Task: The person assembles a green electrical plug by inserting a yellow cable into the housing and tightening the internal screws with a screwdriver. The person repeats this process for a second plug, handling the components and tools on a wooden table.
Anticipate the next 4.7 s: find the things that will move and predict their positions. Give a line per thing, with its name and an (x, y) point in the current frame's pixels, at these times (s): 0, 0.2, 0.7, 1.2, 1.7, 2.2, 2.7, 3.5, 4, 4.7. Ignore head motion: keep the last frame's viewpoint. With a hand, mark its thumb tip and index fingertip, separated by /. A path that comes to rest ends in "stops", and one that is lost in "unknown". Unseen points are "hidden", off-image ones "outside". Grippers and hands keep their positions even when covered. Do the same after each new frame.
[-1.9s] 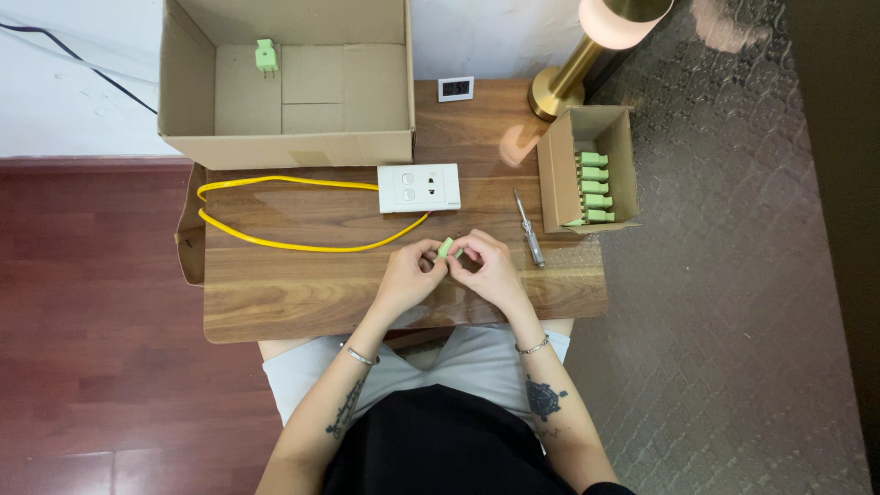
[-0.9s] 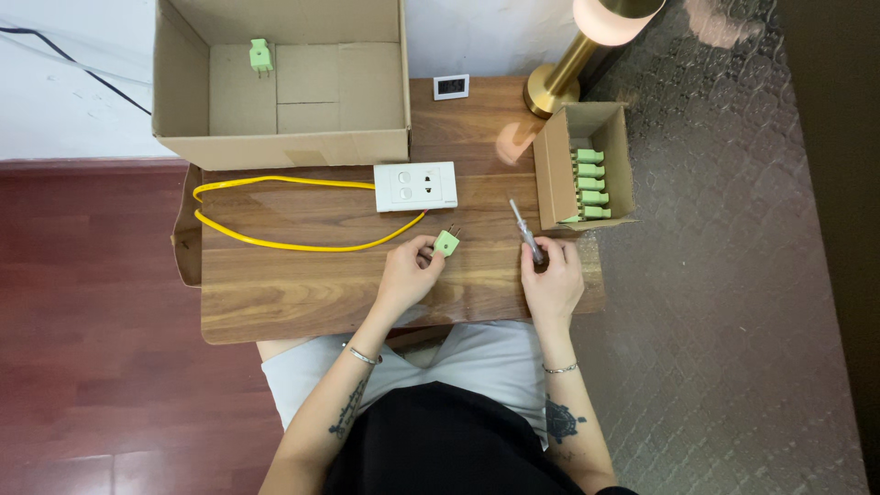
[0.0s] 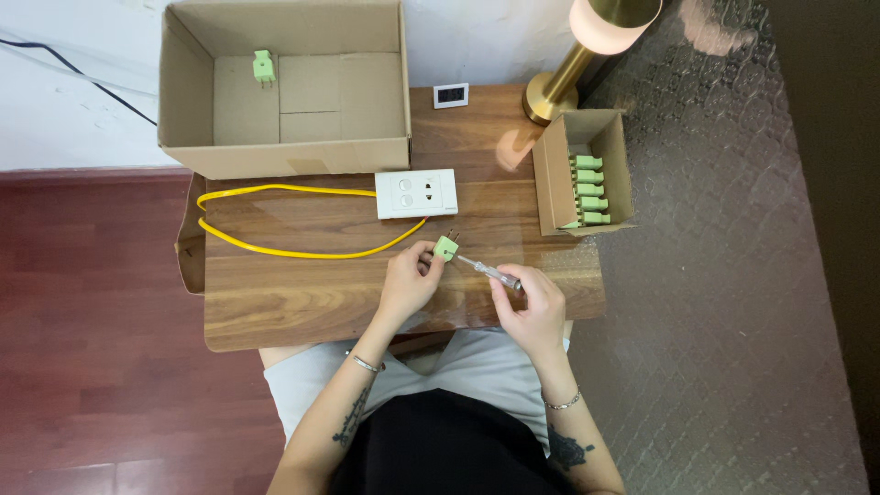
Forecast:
right hand: (492, 281)/(497, 273) (488, 281)/(494, 274) (483, 273)/(487, 269) (480, 273)/(487, 258) (480, 275)/(487, 264) (482, 277)/(485, 264) (482, 275)/(485, 255) (479, 274)/(480, 254) (480, 278)/(486, 271) (487, 275)/(495, 273)

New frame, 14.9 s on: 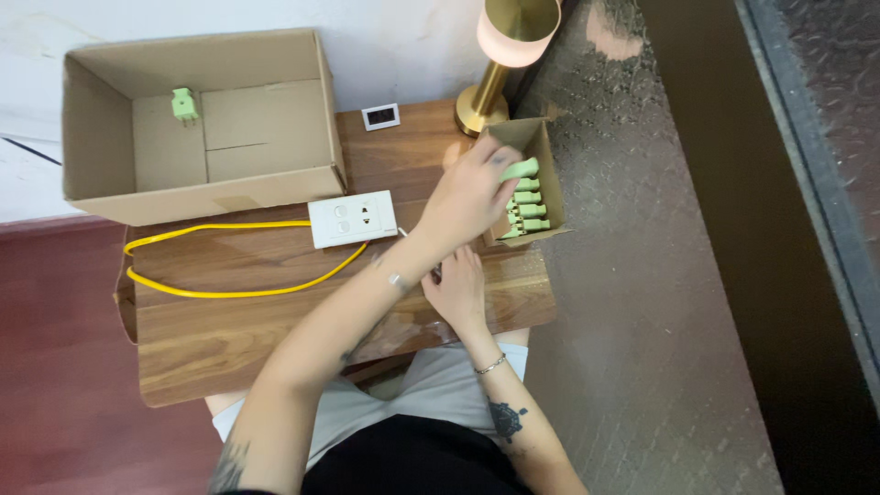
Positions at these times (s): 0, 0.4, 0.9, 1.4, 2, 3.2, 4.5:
clear-handled screwdriver: (426, 264) (419, 237) (411, 238) (429, 261) (433, 266) (430, 262) (439, 263)
green two-pin plug: (183, 106) (183, 106) (183, 106) (183, 106) hidden (377, 273) (403, 275)
left hand: (515, 180)/(518, 165) (532, 141)/(536, 143) (527, 157)/(535, 158) (465, 162)/(453, 161) (212, 142)/(230, 131) (378, 283)/(369, 269) (402, 291)/(400, 269)

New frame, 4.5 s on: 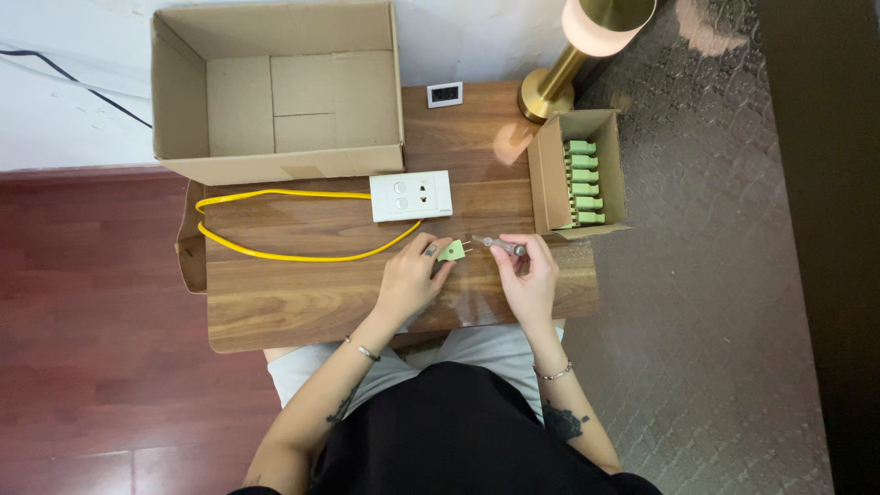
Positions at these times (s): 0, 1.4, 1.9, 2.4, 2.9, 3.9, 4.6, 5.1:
clear-handled screwdriver: (496, 243) (470, 231) (465, 232) (464, 233) stops
right hand: (494, 247)/(501, 238) (466, 230)/(468, 215) (460, 232)/(459, 215) (459, 233)/(457, 216) (449, 238)/(462, 227) (458, 248)/(468, 226) (458, 241)/(462, 231) (458, 235)/(465, 227)

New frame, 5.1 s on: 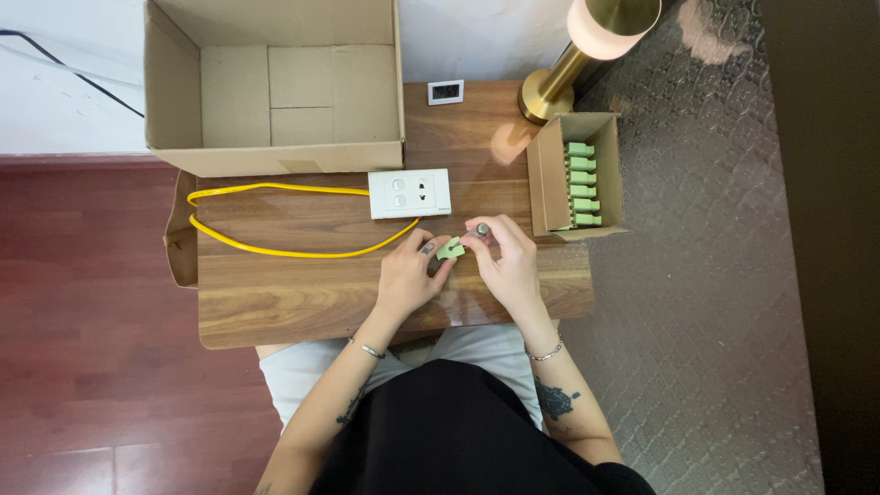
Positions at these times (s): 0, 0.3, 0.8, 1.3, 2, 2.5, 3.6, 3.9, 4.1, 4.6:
right hand: (459, 235)/(467, 227) (459, 234)/(473, 227) (457, 233)/(475, 229) (451, 243)/(449, 236) (466, 240)/(455, 231) (455, 249)/(464, 238) (463, 251)/(460, 215) (450, 253)/(466, 237) (464, 245)/(458, 232) (451, 257)/(460, 228)

